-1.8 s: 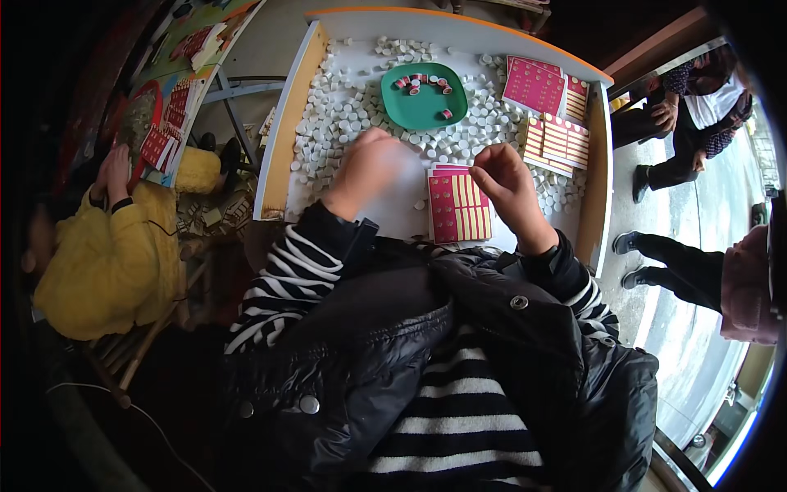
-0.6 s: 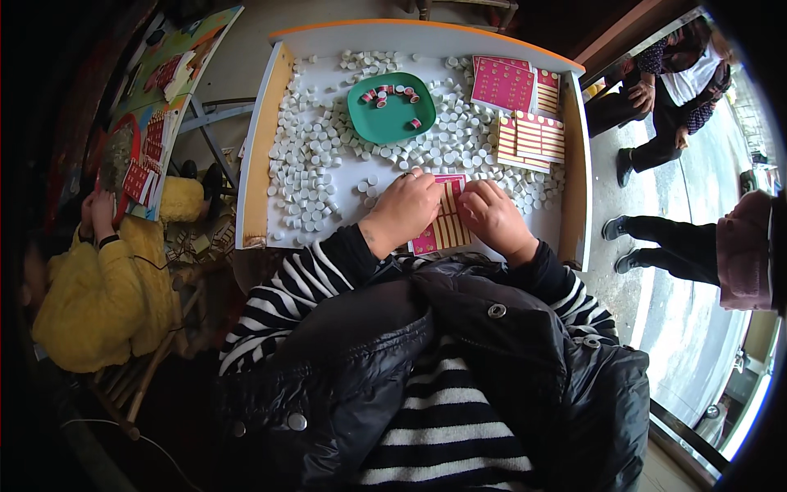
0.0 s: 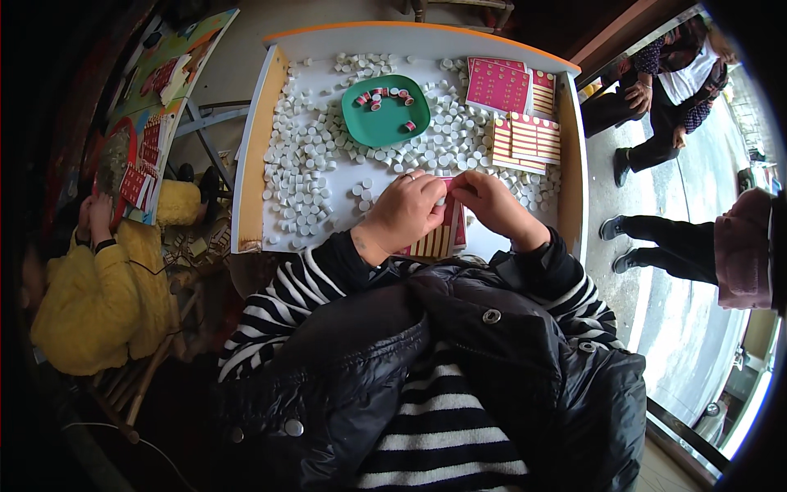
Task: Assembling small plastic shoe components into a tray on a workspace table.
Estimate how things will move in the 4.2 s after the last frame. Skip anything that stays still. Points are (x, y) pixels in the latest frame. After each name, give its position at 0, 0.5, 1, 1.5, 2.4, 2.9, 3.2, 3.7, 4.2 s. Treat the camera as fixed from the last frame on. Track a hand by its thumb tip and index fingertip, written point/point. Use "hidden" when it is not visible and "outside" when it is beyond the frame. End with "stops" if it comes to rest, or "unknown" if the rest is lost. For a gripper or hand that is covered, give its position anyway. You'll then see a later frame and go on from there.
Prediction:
small white plastic cap: (440, 200) (428, 187) (429, 180) (424, 180) (422, 185) (420, 181) (425, 193) (421, 179) (413, 181)
narrow pink sticker strip: hidden (438, 184) (477, 206) (437, 182) (423, 188) (424, 185) (426, 197) hidden hidden
left hand: (438, 207)/(437, 197) (435, 191)/(424, 182) (435, 187)/(426, 181) (421, 189)/(423, 174) (428, 197)/(423, 182) (414, 191)/(417, 176) (427, 203)/(424, 181) (411, 175)/(408, 166) (402, 170)/(408, 166)
right hand: (455, 194)/(454, 191) (450, 198)/(445, 183) (477, 202)/(494, 198) (440, 187)/(472, 184) (433, 182)/(444, 180) (437, 184)/(450, 178) (438, 193)/(442, 185) (421, 192)/(441, 174) (416, 200)/(430, 173)

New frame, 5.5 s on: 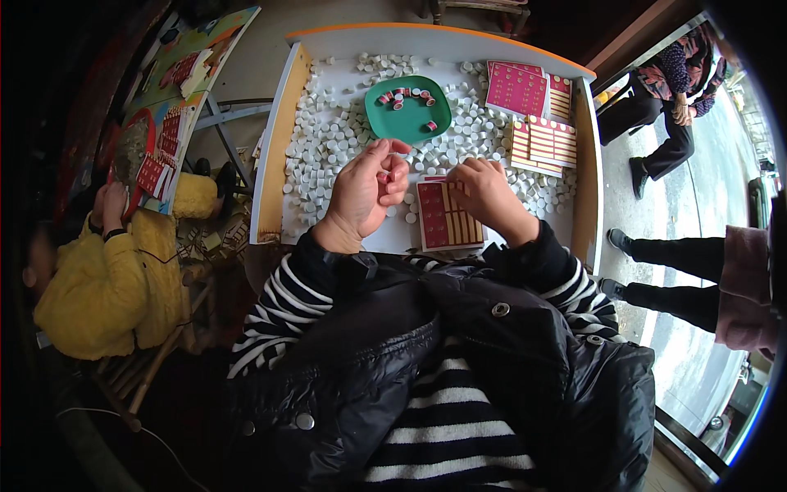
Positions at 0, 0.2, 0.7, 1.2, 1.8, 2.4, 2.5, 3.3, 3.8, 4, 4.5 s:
pink and yellow sticker sheet: (449, 215) (456, 177) (430, 183) (434, 215) (425, 222) (422, 213) (420, 213) (427, 213) (428, 209) (431, 201) (434, 190)
left hand: (386, 144)/(404, 151) (391, 154)/(400, 158) (403, 173)/(398, 163) (432, 171)/(444, 157) (434, 185)/(441, 174) (423, 184)/(433, 169) (423, 186)/(433, 171) (417, 190)/(431, 175) (428, 182)/(430, 172) (425, 184)/(427, 175) (414, 180)/(412, 174)
right hand: (452, 194)/(454, 174) (477, 172)/(477, 164) (473, 162)/(468, 157) (449, 176)/(451, 181) (456, 184)/(459, 180) (460, 185)/(462, 180) (460, 187)/(462, 182) (455, 186)/(455, 183) (451, 182)/(450, 176) (452, 184)/(453, 177) (461, 182)/(463, 178)

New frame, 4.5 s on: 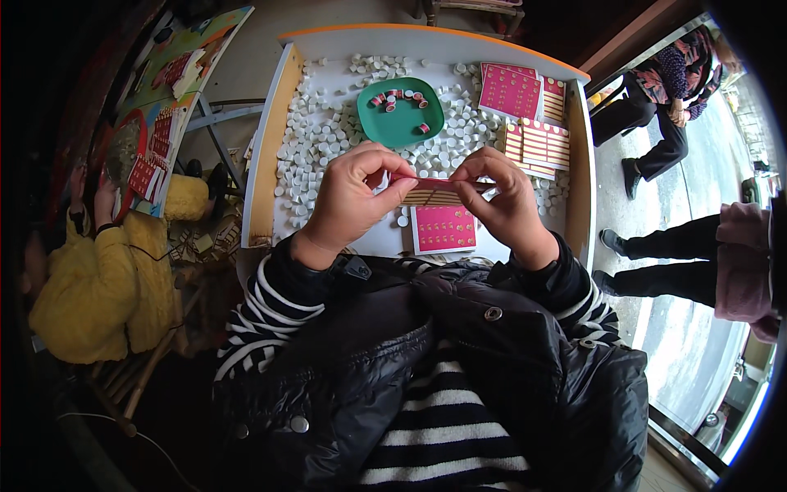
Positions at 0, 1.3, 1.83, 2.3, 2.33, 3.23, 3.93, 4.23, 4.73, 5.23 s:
pink and yellow sticker sheet: (430, 193) (438, 223) (443, 220) stops
small white plastic cap: hidden (381, 183) (402, 182) (407, 185) (407, 185) (392, 108) (392, 108) (392, 108) (392, 108) hidden
small white cap with pink band: hidden hidden hidden hidden hidden hidden (380, 183) (408, 178) (410, 180) (393, 110)
left hand: (410, 183)/(408, 177) (391, 189)/(396, 178) (399, 191)/(412, 144) (401, 193)/(419, 144) (401, 193)/(419, 145) (389, 128)/(388, 96) (386, 184)/(383, 174) (405, 187)/(406, 170) (410, 188)/(415, 163) (397, 131)/(394, 103)
right hand: (457, 185)/(459, 182) (425, 199)/(428, 187) (435, 181)/(426, 179) (425, 183)/(413, 183) (425, 184)/(413, 183) (442, 202)/(442, 184) (442, 197)/(444, 190) (441, 183)/(430, 178) (430, 186)/(418, 179) (449, 204)/(452, 184)

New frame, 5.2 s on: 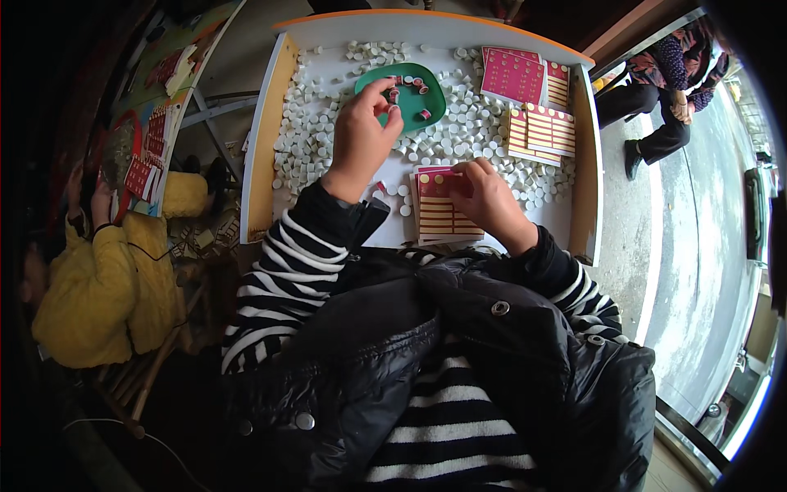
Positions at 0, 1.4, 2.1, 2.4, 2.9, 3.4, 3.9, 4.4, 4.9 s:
small white cap with pink band: (380, 187) (415, 169) (413, 169) (415, 168) (416, 167) (416, 169) hidden hidden hidden
small white cap with pink band: hidden hidden hidden hidden hidden hidden hidden (382, 184) (416, 169)
left hand: (398, 118)/(394, 90) (415, 178)/(419, 161) (414, 179)/(416, 161) (413, 177)/(416, 159) (414, 175)/(417, 157) (417, 174)/(421, 150) (393, 130)/(392, 107) (383, 191)/(380, 179) (416, 179)/(415, 162)
right hand: (453, 192)/(455, 172) (441, 177)/(425, 170) (440, 179)/(424, 169) (442, 178)/(426, 170) (449, 174)/(429, 168) (442, 176)/(425, 168) (470, 191)/(472, 173) (471, 191)/(472, 178) (465, 184)/(465, 175)

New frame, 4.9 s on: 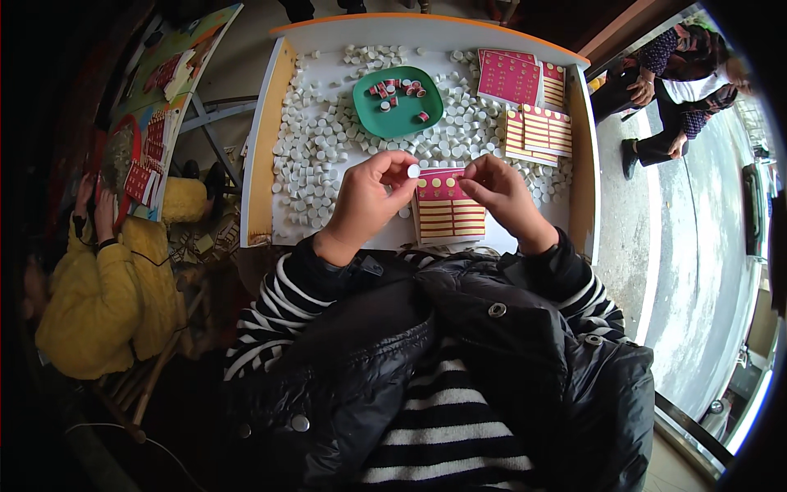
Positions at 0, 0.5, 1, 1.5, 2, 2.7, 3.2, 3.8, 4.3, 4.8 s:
pink and yellow sticker sheet: (450, 205) (450, 205) (450, 205) (450, 205) (446, 206) (447, 204) (447, 206) (447, 206) (446, 205) (445, 189)
small white cap with pink band: (413, 171) (422, 172) (397, 126) hidden hidden hidden hidden hidden hidden hidden
small white cap with pink band: hidden hidden hidden (377, 194) (382, 189) (405, 179) (429, 169) (422, 159) (413, 106) (413, 106)
left hand: (413, 181)/(412, 164) (421, 183)/(422, 161) (399, 134)/(400, 120) (380, 197)/(376, 179) (381, 194)/(380, 184) (430, 186)/(435, 180) (426, 168)/(433, 161) (419, 158)/(424, 152) (421, 150)/(415, 136) (437, 161)/(438, 147)
right hand: (462, 186)/(462, 177) (450, 176)/(429, 169) (475, 184)/(478, 163) (479, 195)/(482, 183) (478, 187)/(478, 179) (475, 182)/(479, 178) (449, 181)/(439, 174) (453, 184)/(451, 167) (457, 202)/(461, 178) (465, 177)/(457, 171)

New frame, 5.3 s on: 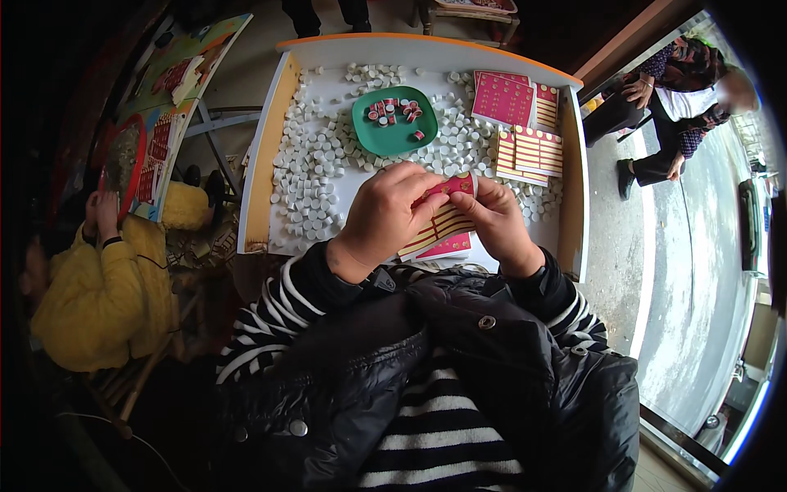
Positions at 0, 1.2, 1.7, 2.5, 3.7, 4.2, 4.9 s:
pink and yellow sticker sheet: (438, 215) (433, 202) (430, 205) (435, 226) stops
left hand: (442, 197)/(439, 181) (414, 190)/(414, 181) (411, 188)/(411, 182) (407, 198)/(409, 188) (402, 201)/(402, 183) (399, 201)/(400, 185) (400, 185)/(401, 156)
right hand: (457, 197)/(443, 191) (468, 184)/(467, 188) (461, 182)/(459, 184) (428, 215)/(426, 194) (423, 201)/(411, 196) (426, 199)/(413, 193) (422, 206)/(417, 192)

